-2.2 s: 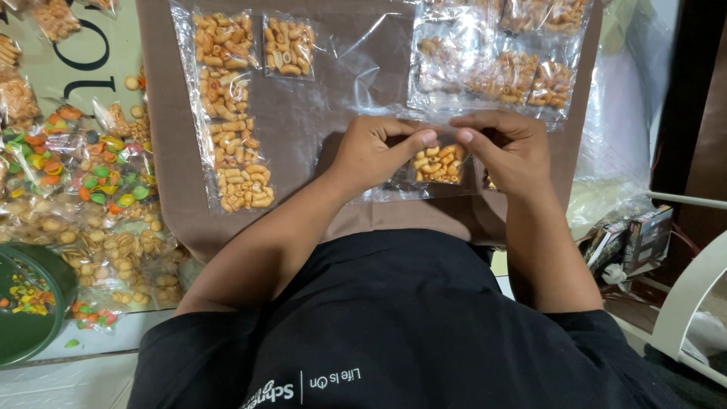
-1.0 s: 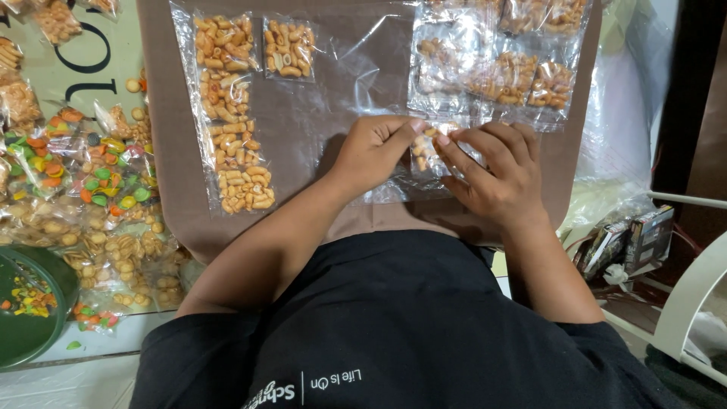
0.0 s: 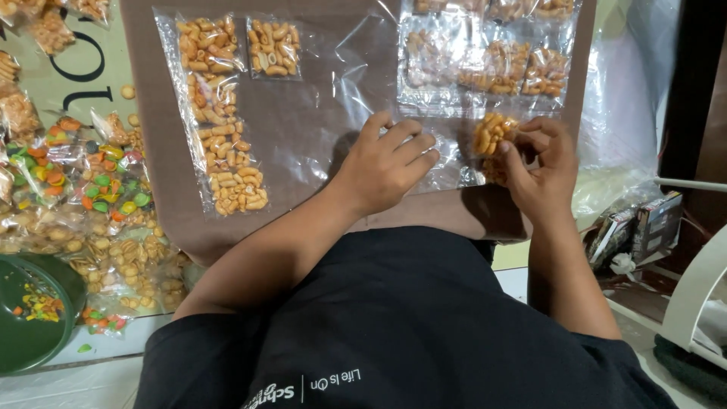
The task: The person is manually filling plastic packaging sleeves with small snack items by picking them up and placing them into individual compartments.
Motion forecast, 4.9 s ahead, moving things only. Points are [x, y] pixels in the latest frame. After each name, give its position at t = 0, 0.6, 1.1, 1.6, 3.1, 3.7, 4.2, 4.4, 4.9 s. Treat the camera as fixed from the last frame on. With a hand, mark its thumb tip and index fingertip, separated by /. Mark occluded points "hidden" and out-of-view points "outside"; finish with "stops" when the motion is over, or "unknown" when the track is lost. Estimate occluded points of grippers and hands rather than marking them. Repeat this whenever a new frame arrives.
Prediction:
small clear packet of orange macaroni snacks: [496, 133] [423, 109] [311, 124] [292, 112] [267, 98] stops
small clear packet of orange macaroni snacks: [494, 170] [494, 170] [494, 170] [494, 170] [494, 170] [502, 171] [452, 175] [454, 178] [519, 143]
large clear plastic sleeve holding snack packets: [307, 116] [291, 120] [270, 126] [276, 127] [313, 120] stops
left hand: [430, 155]/[435, 154] [429, 176]/[438, 167] [411, 185]/[425, 179] [421, 180]/[429, 181] [439, 169]/[438, 165] [450, 186]/[444, 161] [446, 180]/[440, 164] [445, 179]/[442, 160] [415, 146]/[415, 143]
right hand: [503, 140]/[528, 128] [445, 145]/[428, 120] [356, 160]/[317, 134] [334, 144]/[303, 114] [529, 153]/[540, 147] [519, 169]/[543, 155] [463, 182]/[488, 150] [459, 193]/[470, 149] [540, 142]/[537, 128]

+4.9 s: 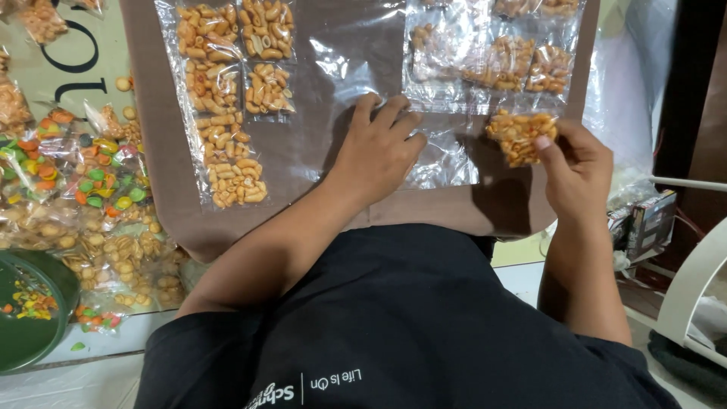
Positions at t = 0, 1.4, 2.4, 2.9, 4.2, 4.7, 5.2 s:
small clear packet of orange macaroni snacks: [521, 136] [375, 97] [300, 163] [279, 149] [277, 139] stops
large clear plastic sleeve holding snack packets: [310, 110] [249, 117] [215, 142] [209, 143] [237, 135] [242, 134] [307, 106]
left hand: [416, 140]/[417, 137] [417, 152]/[423, 139] [399, 175]/[408, 163] [402, 174]/[410, 164] [420, 172]/[427, 169] [422, 171]/[427, 168] [438, 165]/[427, 163]
right hand: [541, 136]/[538, 123] [421, 141]/[410, 110] [305, 151]/[277, 124] [322, 162]/[285, 144] [310, 170]/[257, 139] [360, 138]/[319, 112] [553, 115]/[562, 103]

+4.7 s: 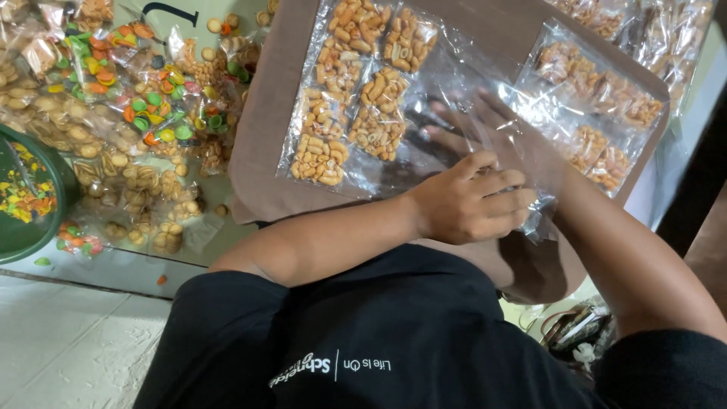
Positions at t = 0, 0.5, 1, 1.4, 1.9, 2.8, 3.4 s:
smaller clear packet of orange snacks: hidden [599, 197] [601, 203] [597, 210] [626, 224] hidden hidden
large clear plastic sleeve holding snack packets: [411, 123] [446, 121] [453, 120] [455, 119] [452, 120] [416, 122] [406, 127]
left hand: [521, 212]/[522, 212] [534, 212]/[525, 207] [540, 211]/[530, 206] [541, 211]/[534, 204] [539, 210]/[532, 204] [522, 215]/[523, 208] [488, 208]/[497, 146]
right hand: [449, 162]/[428, 126] [616, 204]/[623, 197] [557, 200]/[590, 194] [551, 208]/[562, 199] [589, 223]/[579, 230] [490, 182]/[492, 158] [463, 186]/[468, 163]

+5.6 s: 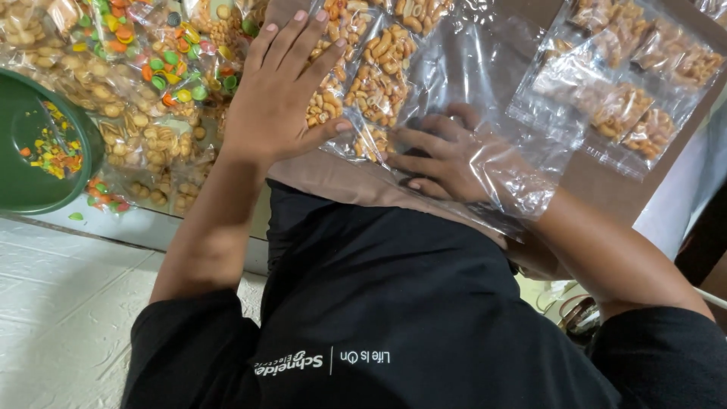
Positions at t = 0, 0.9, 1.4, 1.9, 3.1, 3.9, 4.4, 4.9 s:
small clear packet of orange macaroni snacks: [390, 49] [390, 49] [410, 33] [415, 24] [434, 20] [437, 167] [438, 159] [438, 159]
small clear packet of orange macaroni snacks: [377, 93] [377, 93] [383, 71] [376, 55] [387, 30] [395, 162] [400, 159] [400, 159]
smaller clear packet of orange snacks: [373, 143] [357, 137] [360, 102] [344, 79] [341, 37] [350, 150] stops
large clear plastic sleeve holding snack packets: [420, 97] [426, 101] [446, 100] [425, 88] [417, 91] [419, 140] [419, 129] [432, 131]
left hand: [351, 125]/[341, 44] [357, 122]/[347, 39] [384, 128]/outside [379, 187]/[405, 108] [358, 139]/[394, 124] [349, 134]/[353, 162] [345, 140]/[312, 168] [411, 123]/[389, 74]
right hand: [411, 181]/[389, 155] [448, 189]/[427, 137] [574, 198]/[564, 161] [483, 116]/[474, 50] [510, 144]/[487, 112] [494, 182]/[484, 181] [497, 160]/[515, 165] [497, 141]/[529, 114]

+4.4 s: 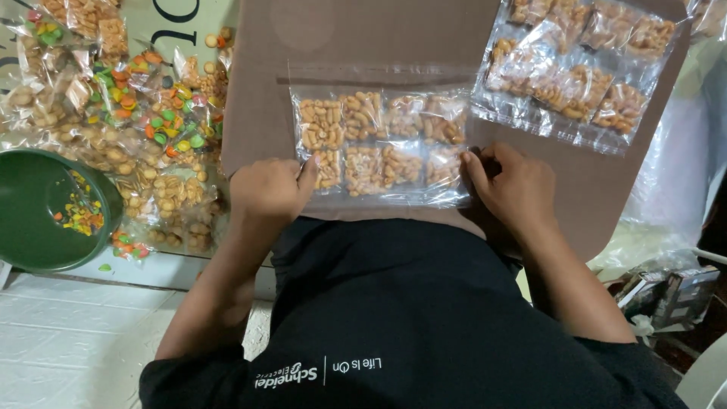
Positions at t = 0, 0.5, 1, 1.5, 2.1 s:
small clear packet of orange macaroni snacks: [402, 166] [402, 166] [399, 168] [409, 181] hidden
small clear packet of orange macaroni snacks: [363, 170] [363, 170] [363, 175] [371, 187] hidden
smaller clear packet of orange snacks: [325, 170] [325, 174] [325, 177] [332, 190] hidden
large clear plastic sleeve holding snack packets: [383, 142] [386, 143] [382, 151] [395, 166] [616, 43]
left hand: [315, 163]/[290, 193] [362, 138]/[334, 99] [339, 111]/[329, 95] [344, 139]/[329, 140] [528, 97]/[545, 79]
right hand: [463, 158]/[484, 161] [452, 141]/[476, 112] [423, 116]/[424, 78] [453, 153]/[460, 137] [649, 110]/[657, 95]

